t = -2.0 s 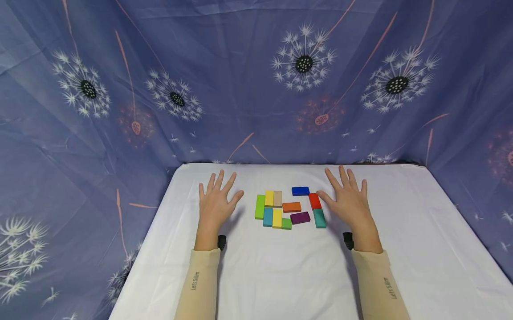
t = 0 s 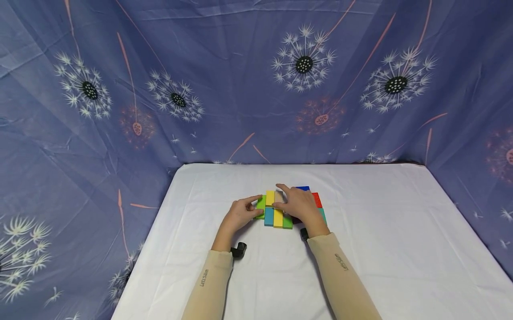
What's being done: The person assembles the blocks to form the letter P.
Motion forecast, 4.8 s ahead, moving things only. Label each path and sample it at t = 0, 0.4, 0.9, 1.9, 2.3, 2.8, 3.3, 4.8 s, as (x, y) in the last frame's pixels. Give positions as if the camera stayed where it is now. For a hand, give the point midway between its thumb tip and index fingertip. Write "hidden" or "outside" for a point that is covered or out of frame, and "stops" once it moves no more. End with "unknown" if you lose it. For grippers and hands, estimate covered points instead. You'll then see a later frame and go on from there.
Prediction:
right hand: (275, 196) (273, 199) (273, 199) (272, 198) (272, 196) (271, 192) (267, 190) (264, 194)

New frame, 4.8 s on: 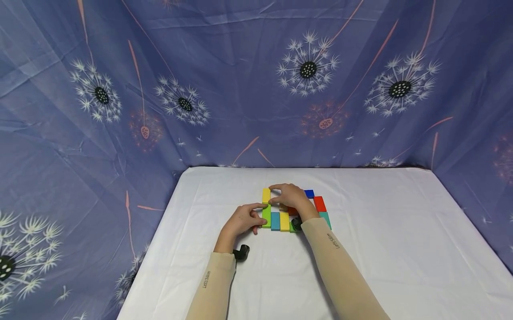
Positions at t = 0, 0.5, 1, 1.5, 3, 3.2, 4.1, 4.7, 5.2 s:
light blue block: (276, 221) (276, 221) (276, 221) (276, 221) (277, 219) (277, 213) (278, 190) (272, 180) (269, 179)
right hand: (269, 196) (274, 194) (278, 205) (274, 218) (278, 222) (279, 215) (280, 191) (273, 180) (271, 179)

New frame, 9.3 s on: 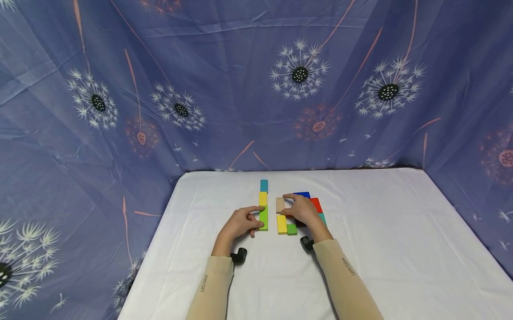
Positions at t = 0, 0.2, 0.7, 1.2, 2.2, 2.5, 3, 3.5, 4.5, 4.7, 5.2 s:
plain wooden block: (281, 205) (280, 205) (280, 204) (279, 204) (271, 225) (267, 233) (265, 239) stops
right hand: (282, 205) (282, 205) (282, 205) (282, 205) (273, 229) (269, 236) (266, 243) (267, 241) (266, 241) (266, 240) (267, 236)

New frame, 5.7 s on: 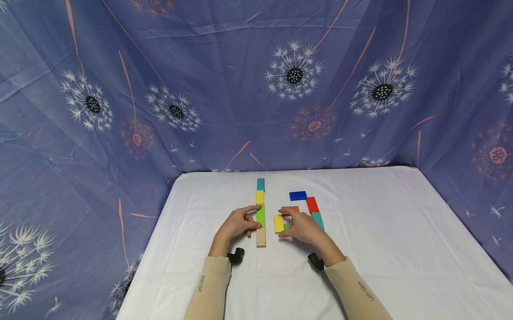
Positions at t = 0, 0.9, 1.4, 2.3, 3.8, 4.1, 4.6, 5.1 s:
yellow block: (279, 224) (279, 226) (276, 225) (265, 237) (261, 254) stops
right hand: (278, 226) (280, 230) (277, 228) (267, 242) (264, 259) (264, 238) (275, 218) (292, 206)

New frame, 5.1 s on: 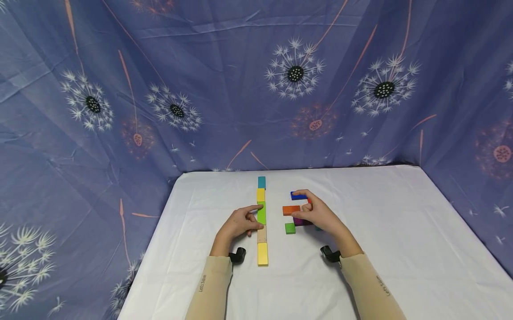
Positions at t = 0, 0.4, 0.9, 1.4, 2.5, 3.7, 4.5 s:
right hand: (293, 205) (302, 199) (305, 191) stops

